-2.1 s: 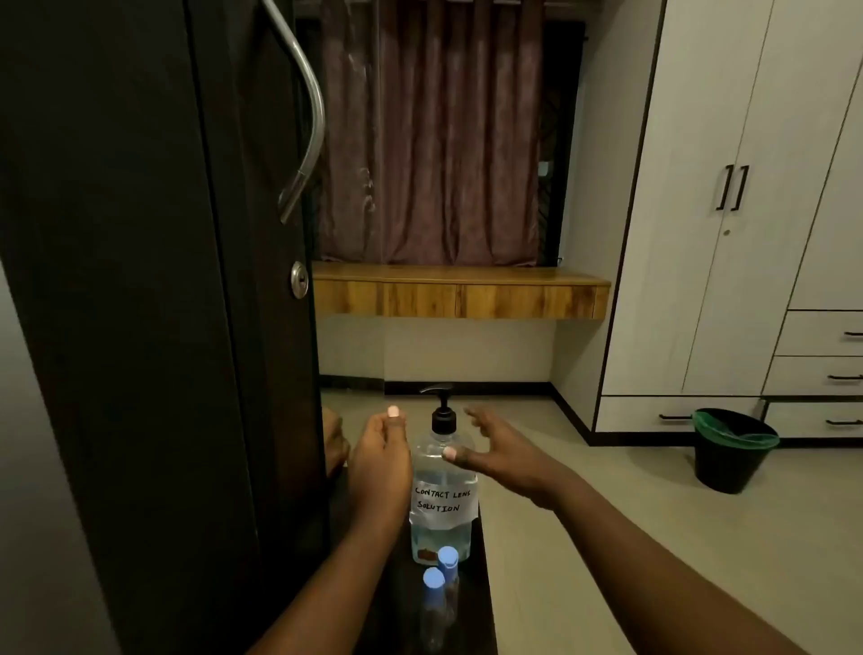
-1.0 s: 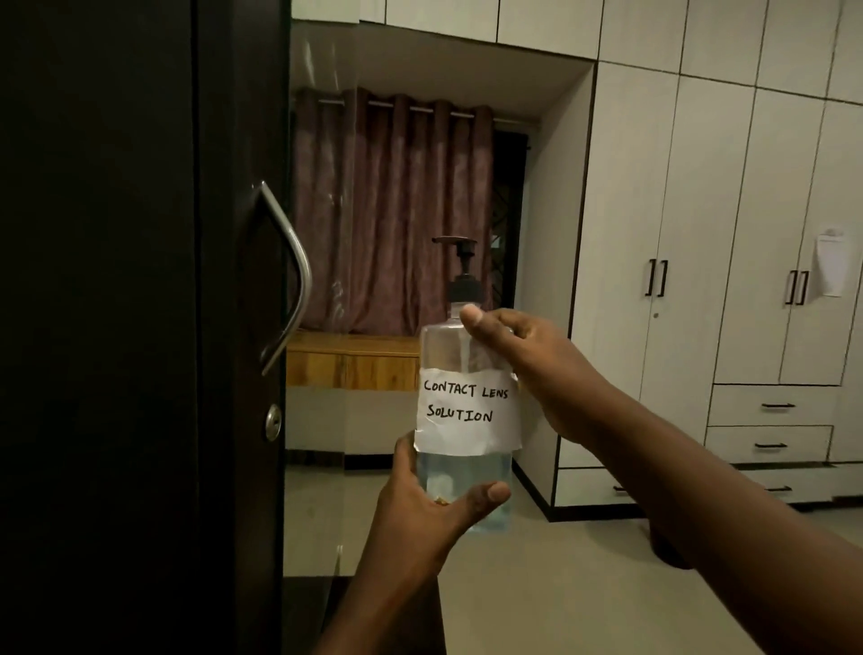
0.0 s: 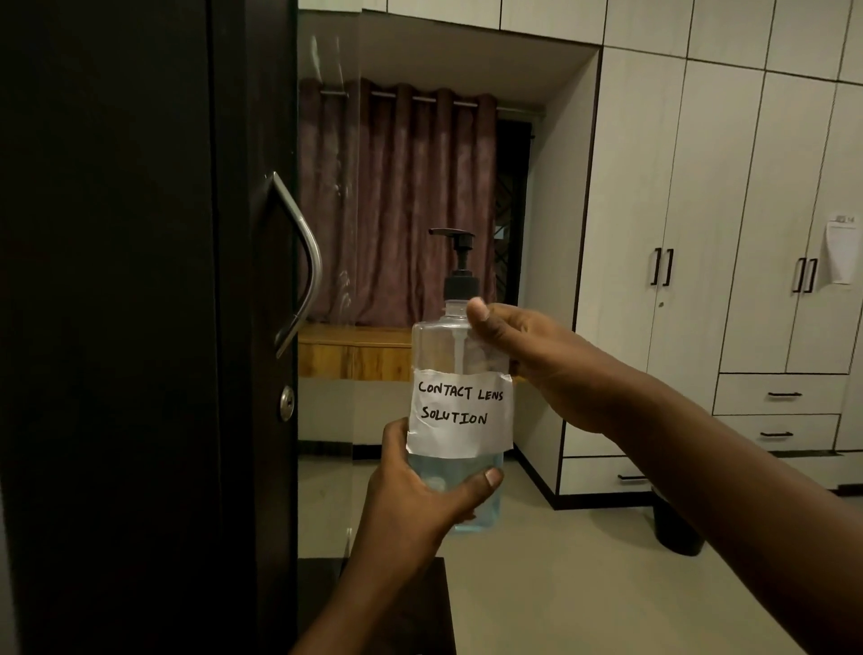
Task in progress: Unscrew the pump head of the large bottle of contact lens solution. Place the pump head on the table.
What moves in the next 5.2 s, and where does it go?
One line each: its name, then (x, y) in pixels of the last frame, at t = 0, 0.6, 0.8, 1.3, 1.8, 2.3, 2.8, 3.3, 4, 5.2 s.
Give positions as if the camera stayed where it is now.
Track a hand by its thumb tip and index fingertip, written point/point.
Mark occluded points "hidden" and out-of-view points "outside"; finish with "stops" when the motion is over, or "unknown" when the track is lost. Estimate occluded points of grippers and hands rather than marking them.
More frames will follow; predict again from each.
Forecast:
large clear labelled solution bottle: (460, 412) (455, 428) (456, 430) (454, 439) (448, 439) (444, 442) (437, 447) (405, 452) (401, 465) (396, 476)
black pump head with tube: (461, 284) (456, 302) (456, 305) (452, 314) (449, 321) (453, 300) (534, 151) (604, 341) (473, 583) (433, 612)
left hand: (496, 472)/(441, 414) (495, 489)/(436, 430) (494, 491)/(437, 430) (495, 500)/(438, 438) (489, 504)/(434, 443) (483, 509)/(428, 449) (483, 517)/(422, 447) (449, 510)/(389, 457) (445, 521)/(387, 475) (439, 532)/(381, 487)
right hand: (464, 309)/(450, 333) (466, 314)/(455, 298) (459, 310)/(452, 301) (467, 317)/(464, 298) (452, 324)/(447, 308) (461, 309)/(458, 287) (544, 160)/(540, 146) (607, 339)/(611, 324) (466, 591)/(485, 573) (419, 625)/(436, 607)

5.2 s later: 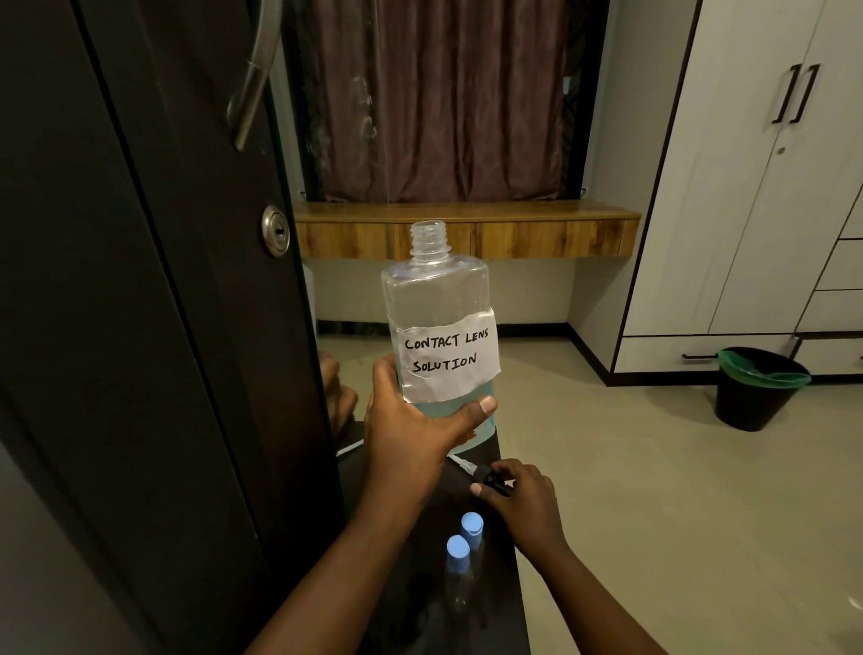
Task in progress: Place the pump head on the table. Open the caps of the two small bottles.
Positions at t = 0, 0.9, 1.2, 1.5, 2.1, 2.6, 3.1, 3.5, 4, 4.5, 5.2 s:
large clear labelled solution bottle: (442, 344) (447, 348) (448, 349) (447, 368) (477, 390) (510, 367) (485, 404) (481, 415) (480, 419) (466, 451) (466, 451)
black pump head with tube: (485, 477) (463, 485) stops
small clear bottle: (458, 583) (458, 583) (458, 583) (458, 583) (458, 583) (458, 583) (458, 583) (458, 583) (458, 583) (458, 583) (443, 562)
small blue cap: (457, 548) (457, 548) (457, 548) (457, 548) (457, 548) (457, 548) (457, 548) (457, 548) (457, 548) (457, 548) (450, 520)
left hand: (493, 404)/(425, 355) (494, 409)/(429, 359) (495, 409)/(429, 358) (490, 422)/(425, 372) (502, 445)/(444, 385) (510, 467)/(407, 384) (507, 552)/(419, 440) (506, 583)/(415, 460) (498, 602)/(415, 476) (495, 617)/(444, 526) (469, 565)/(445, 537)
right hand: (471, 485)/(489, 470) (456, 496)/(474, 485) (481, 466)/(481, 477) (496, 462)/(488, 472) (471, 407)/(468, 344) (499, 370)/(509, 331) (480, 408)/(500, 381) (477, 418)/(493, 392) (487, 437)/(508, 394) (537, 484)/(536, 466) (500, 487)/(493, 471)

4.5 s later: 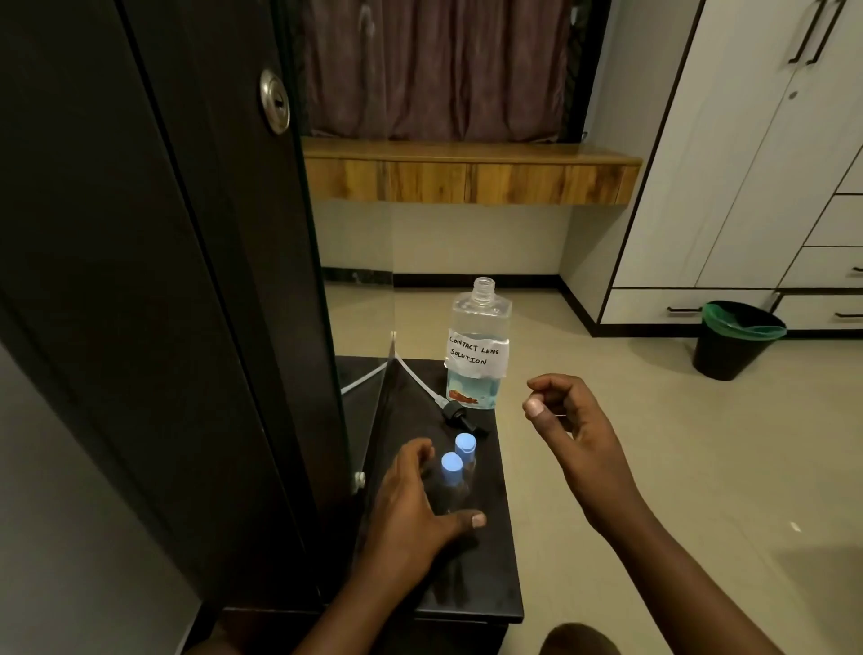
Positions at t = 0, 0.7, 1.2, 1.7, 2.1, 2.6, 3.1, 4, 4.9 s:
small clear bottle: (450, 494) (439, 471) (455, 412) (452, 389) (457, 396) (453, 400) (448, 405) (418, 434) (420, 456)
small blue cap: (452, 463) (446, 434) (477, 365) (461, 334) (472, 343) (470, 348) (462, 341) (504, 446) (487, 459)
left hand: (484, 522)/(438, 444) (463, 474)/(441, 449) (482, 422)/(456, 385) (468, 379)/(457, 347) (488, 395)/(461, 360) (481, 395)/(460, 363) (470, 393)/(453, 367) (435, 438)/(423, 407) (439, 454)/(427, 435)
right hand: (530, 404)/(530, 387) (498, 399)/(491, 387) (437, 375)/(463, 360) (446, 360)/(429, 302) (458, 369)/(440, 305) (459, 359)/(441, 326) (463, 358)/(431, 323) (507, 447)/(503, 427) (500, 476)/(495, 437)

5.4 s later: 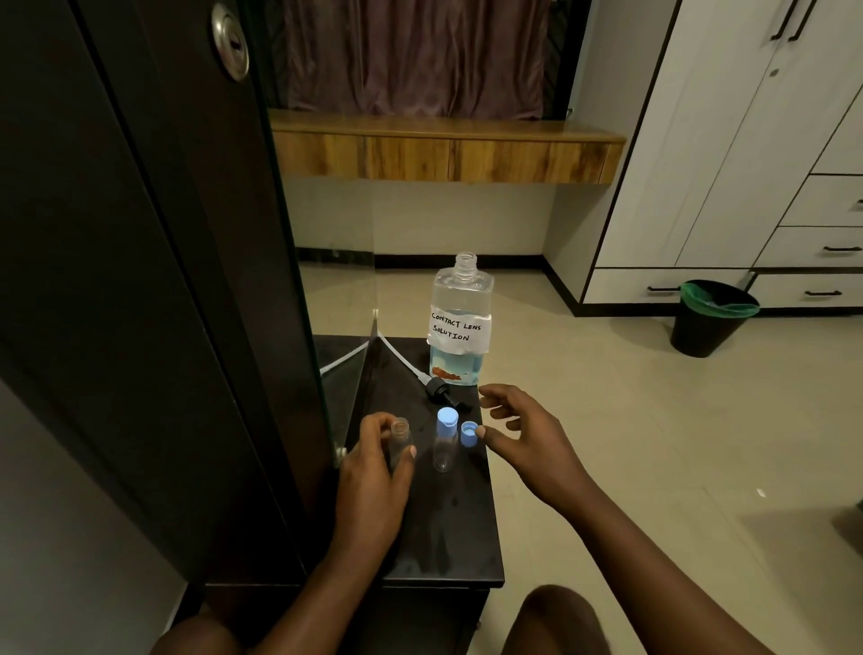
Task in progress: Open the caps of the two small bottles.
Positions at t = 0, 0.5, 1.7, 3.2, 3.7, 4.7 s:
small clear bottle: (445, 448) (442, 449) (439, 381) (422, 416) (425, 422) (409, 377)
small blue cap: (446, 419) (448, 418) (458, 335) (476, 422) (466, 458) (463, 459)
left hand: (412, 447)/(402, 424) (426, 446)/(386, 383) (474, 386)/(448, 356) (441, 434)/(423, 401) (443, 437)/(425, 408) (430, 406)/(416, 379)
right hand: (476, 426)/(480, 388) (439, 432)/(436, 409) (461, 351)/(438, 323) (472, 434)/(470, 416) (461, 470)/(460, 449) (445, 311)/(479, 283)

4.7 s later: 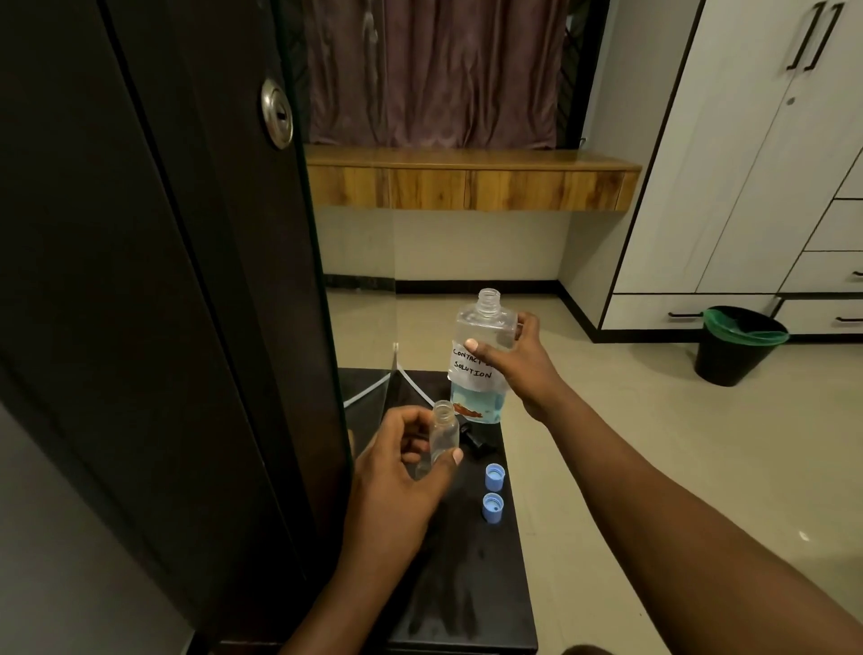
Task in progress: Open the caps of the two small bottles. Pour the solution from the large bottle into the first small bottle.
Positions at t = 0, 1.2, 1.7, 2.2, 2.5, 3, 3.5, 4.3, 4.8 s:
large clear labelled solution bottle: (481, 361) (587, 358) (553, 361) (549, 365) (548, 364) (554, 359) stops
small clear bottle: (444, 435) (460, 412) (448, 405) stops
left hand: (457, 452)/(442, 424) (479, 425)/(464, 398) (466, 419)/(453, 388) (465, 422)/(452, 391) (465, 422)/(452, 391) (469, 420)/(456, 390) (469, 422)/(456, 392) (467, 422)/(456, 393) (469, 418)/(458, 387)
right hand: (469, 347)/(502, 318) (543, 379)/(554, 276) (537, 409)/(527, 298) (544, 412)/(520, 308) (547, 406)/(516, 304) (556, 401)/(520, 298) (556, 397)/(517, 295) stops

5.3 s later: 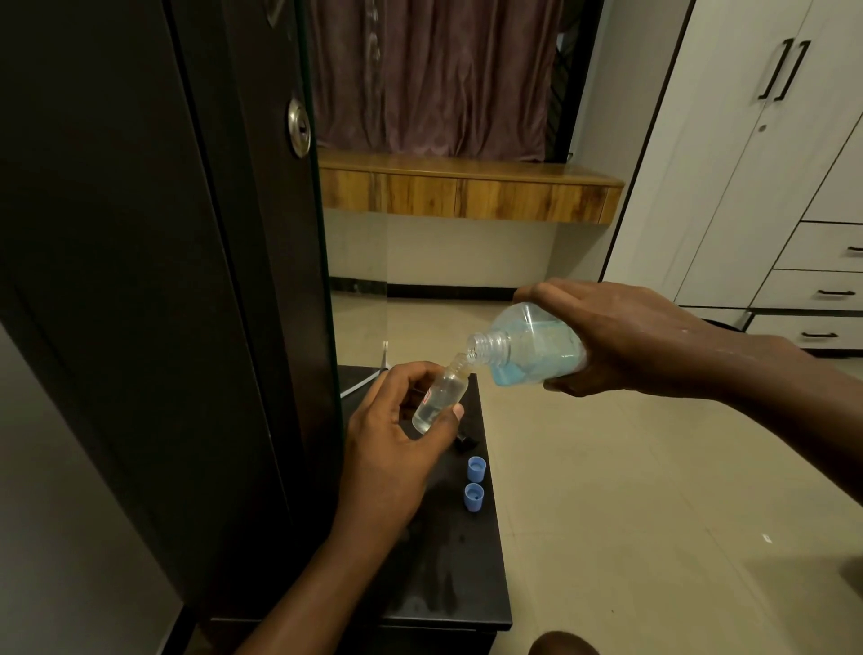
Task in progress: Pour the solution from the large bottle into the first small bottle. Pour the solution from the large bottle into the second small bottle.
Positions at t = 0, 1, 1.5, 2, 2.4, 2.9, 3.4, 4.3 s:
large clear labelled solution bottle: (539, 344) (536, 348) (539, 348) (547, 370) (557, 388) (547, 394) (549, 399) (561, 394)
small clear bottle: (441, 394) (438, 398) (442, 399) (446, 388) (444, 453) (454, 516) stops
left hand: (456, 405)/(449, 376) (454, 411)/(446, 381) (459, 410)/(452, 380) (463, 403)/(448, 372) (462, 470)/(452, 430) (471, 533)/(458, 507) (472, 538)/(454, 507) (429, 484)/(416, 463)
right hand: (544, 387)/(509, 295) (539, 389)/(505, 297) (541, 389)/(506, 297) (522, 395)/(522, 301) (532, 398)/(545, 319) (522, 404)/(534, 328) (524, 408)/(535, 334) (539, 406)/(545, 326)

